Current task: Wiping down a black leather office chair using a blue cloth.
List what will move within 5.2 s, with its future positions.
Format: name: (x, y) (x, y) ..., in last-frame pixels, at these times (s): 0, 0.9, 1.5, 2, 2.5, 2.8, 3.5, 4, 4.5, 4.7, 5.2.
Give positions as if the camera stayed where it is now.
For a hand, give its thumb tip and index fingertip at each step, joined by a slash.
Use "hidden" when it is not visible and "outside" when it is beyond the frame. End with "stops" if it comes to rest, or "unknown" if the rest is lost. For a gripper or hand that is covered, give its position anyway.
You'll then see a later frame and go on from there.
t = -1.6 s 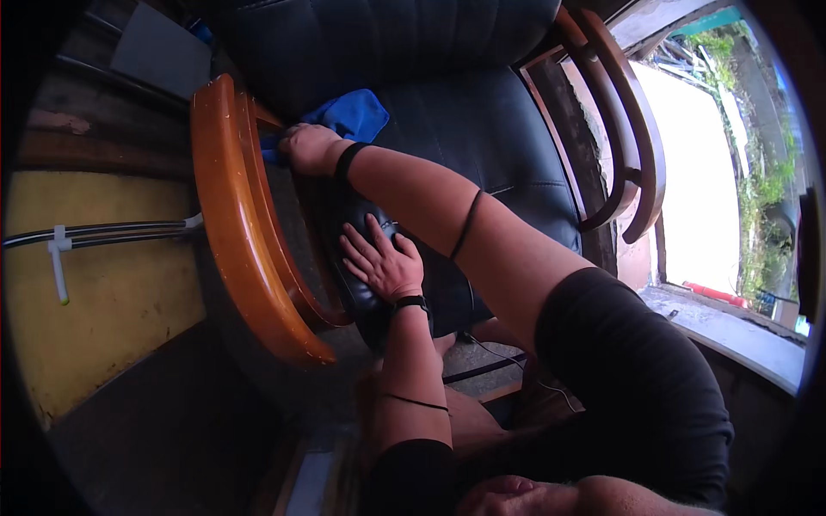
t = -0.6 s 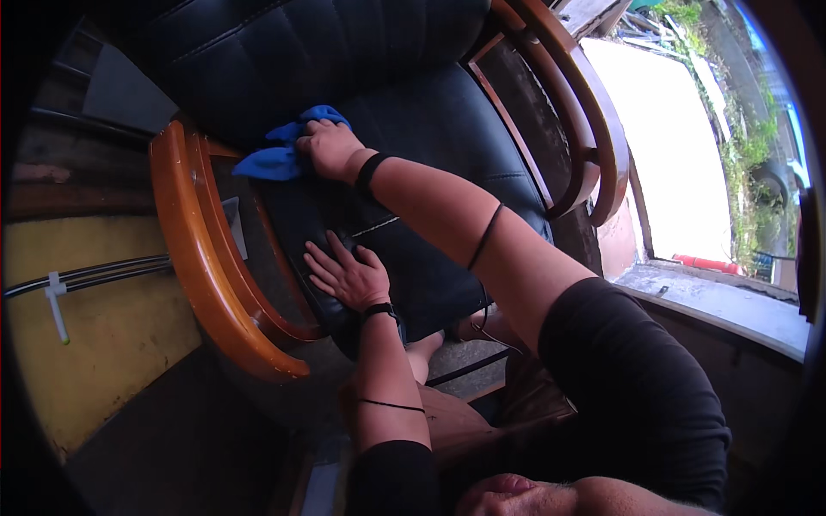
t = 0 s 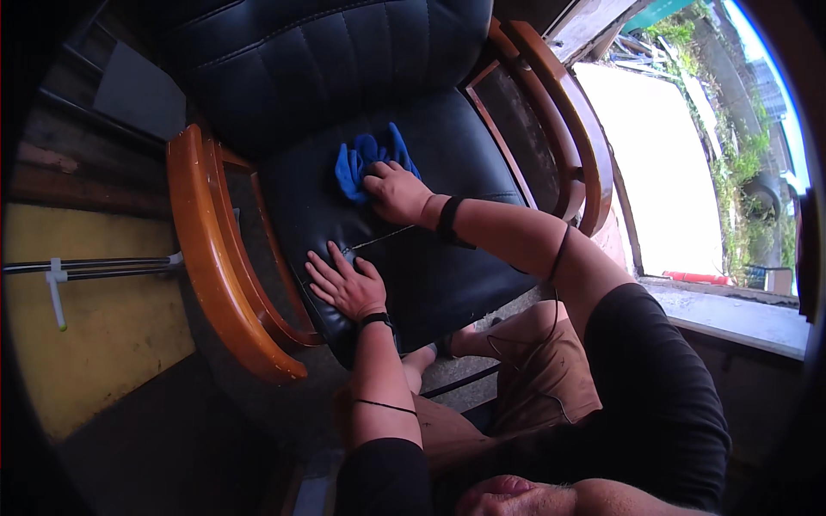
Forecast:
blue cloth: (369, 159) (297, 91) (239, 121) (277, 162) (478, 79) (475, 106) (480, 89) (463, 101) (441, 116) (366, 188) (374, 184)
right hand: (377, 202)/(365, 187) (329, 94)/(322, 70) (256, 124)/(242, 102) (297, 162)/(283, 157) (483, 87)/(487, 90) (418, 106)/(420, 99) (483, 99)/(485, 97) (491, 97)/(499, 95) (401, 138)/(396, 127) (364, 233)/(345, 220) (372, 182)/(371, 172)

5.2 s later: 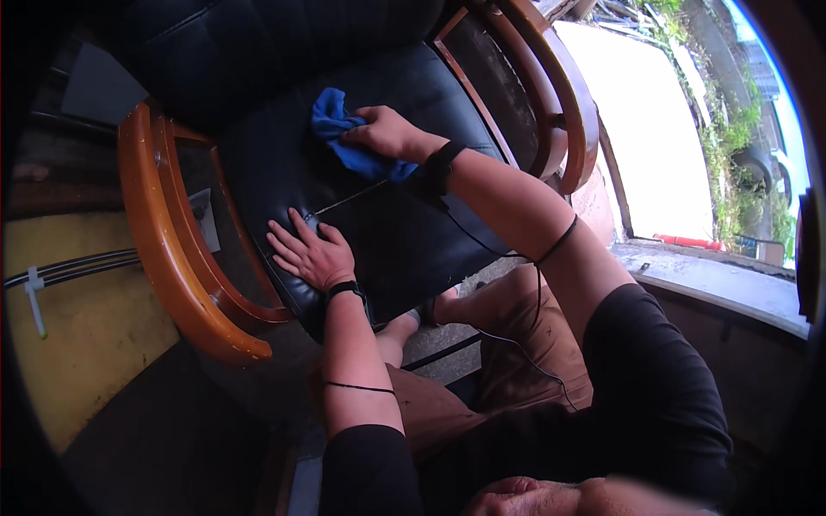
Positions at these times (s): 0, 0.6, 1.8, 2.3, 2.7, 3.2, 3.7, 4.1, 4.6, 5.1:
blue cloth: (348, 137) (373, 107) (440, 49) (456, 80) (455, 37) (329, 78) (264, 104) (244, 208) (247, 222) (364, 80)
left hand: (319, 225)/(290, 210) (324, 220)/(294, 204) (327, 219)/(298, 202) (330, 215)/(302, 198) (331, 220)/(301, 203) (323, 225)/(294, 209) (333, 220)/(304, 203) (336, 230)/(312, 219) (328, 225)/(300, 214) (327, 218)/(298, 201)
right hand: (346, 134)/(346, 125) (401, 126)/(397, 97) (446, 64)/(452, 60) (463, 109)/(465, 102) (419, 42)/(428, 44) (352, 88)/(350, 82) (245, 132)/(249, 126) (270, 214)/(258, 209) (263, 206)/(254, 202) (356, 118)/(360, 111)

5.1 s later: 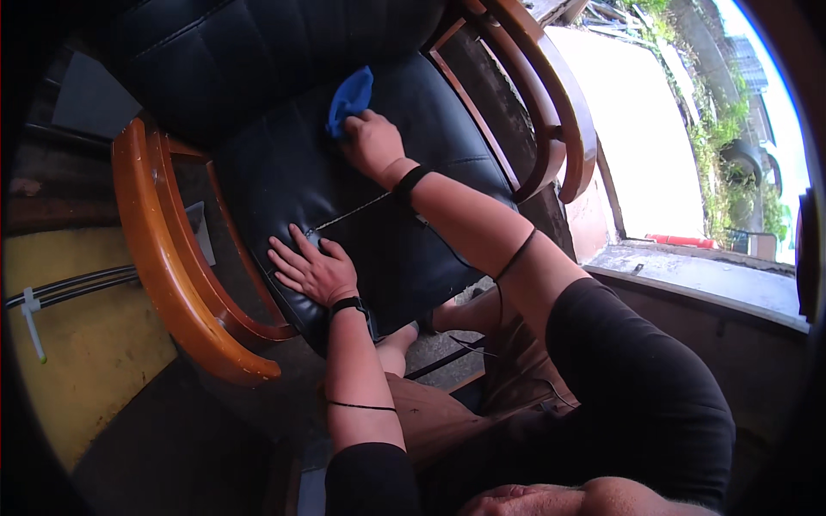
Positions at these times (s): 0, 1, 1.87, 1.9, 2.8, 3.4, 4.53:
blue cloth: (350, 101) (406, 87) (382, 251) (391, 247) (548, 65) (550, 65) (330, 321)
left hand: (320, 241)/(290, 225) (317, 236)/(289, 221) (312, 236)/(282, 221) (312, 238)/(281, 222) (196, 273)/(149, 265) (193, 272)/(149, 261) (199, 267)/(153, 261)
right hand: (344, 139)/(347, 132) (405, 125)/(403, 117) (413, 270)/(399, 251) (418, 270)/(404, 246) (538, 99)/(568, 76) (541, 94)/(567, 75) (348, 327)/(329, 322)

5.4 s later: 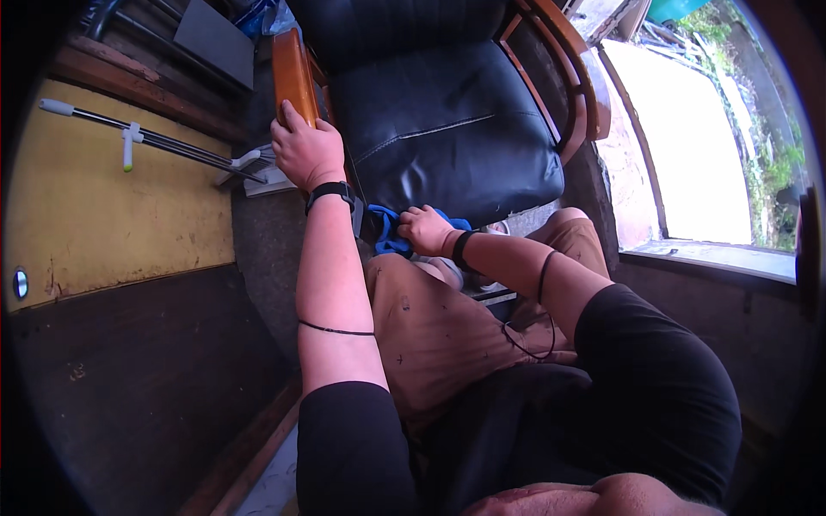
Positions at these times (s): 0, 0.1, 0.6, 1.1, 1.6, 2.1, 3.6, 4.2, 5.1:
blue cloth: (391, 230) (371, 197) (398, 238) (469, 229) (581, 98) (568, 102) (454, 186) (451, 178) (458, 166)
right hand: (411, 241)/(403, 235) (386, 216)/(380, 208) (418, 251)/(409, 246) (447, 256)/(444, 254) (594, 111)/(600, 97) (574, 100)/(582, 89) (448, 220)/(451, 214) (440, 207)/(442, 200) (478, 183)/(475, 172)

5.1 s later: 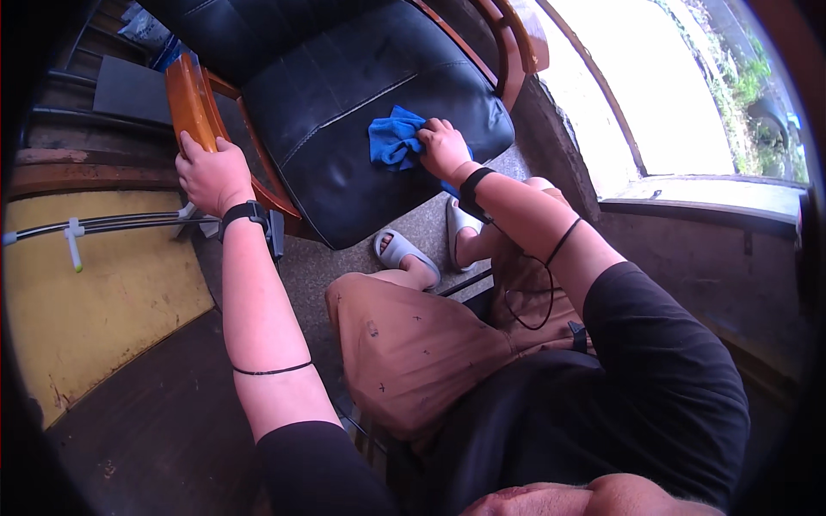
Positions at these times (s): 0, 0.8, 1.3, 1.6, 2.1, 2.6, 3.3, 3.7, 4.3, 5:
blue cloth: (398, 139) (378, 190) (415, 147) (323, 193) (322, 223) (320, 191) (308, 168) (291, 175) (294, 183) (467, 76)
right hand: (425, 151)/(417, 139) (401, 212)/(394, 203) (430, 169)/(428, 163) (342, 210)/(337, 204) (346, 234)/(339, 232) (347, 202)/(337, 201) (321, 190)/(311, 182) (306, 203)/(300, 202) (313, 204)/(304, 200) (470, 84)/(469, 84)

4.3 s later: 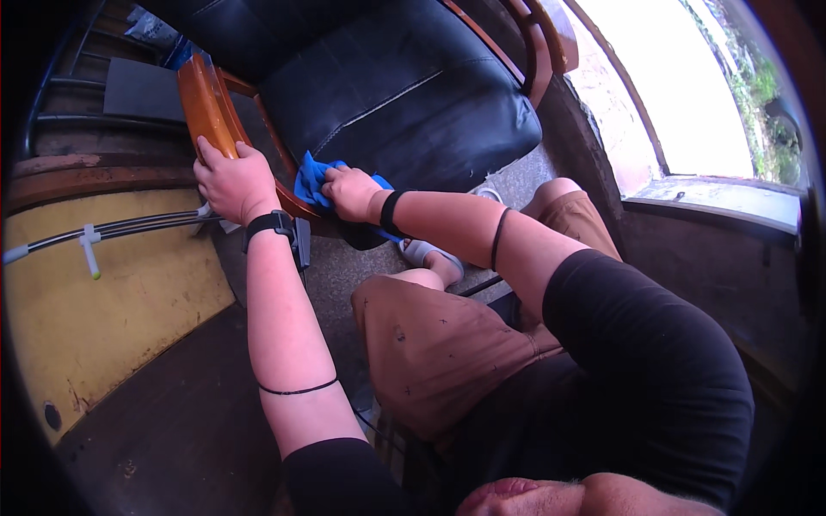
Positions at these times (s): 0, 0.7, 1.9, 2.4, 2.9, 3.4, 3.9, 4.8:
blue cloth: (316, 181) (493, 70) (497, 73) (495, 74) (479, 99) (465, 111) (477, 104) (459, 119)
right hand: (336, 202)/(327, 198) (497, 79)/(495, 78) (504, 86)/(499, 83) (500, 85)/(499, 84) (494, 120)/(482, 111) (487, 120)/(481, 102) (494, 116)/(489, 91) (478, 130)/(476, 108)

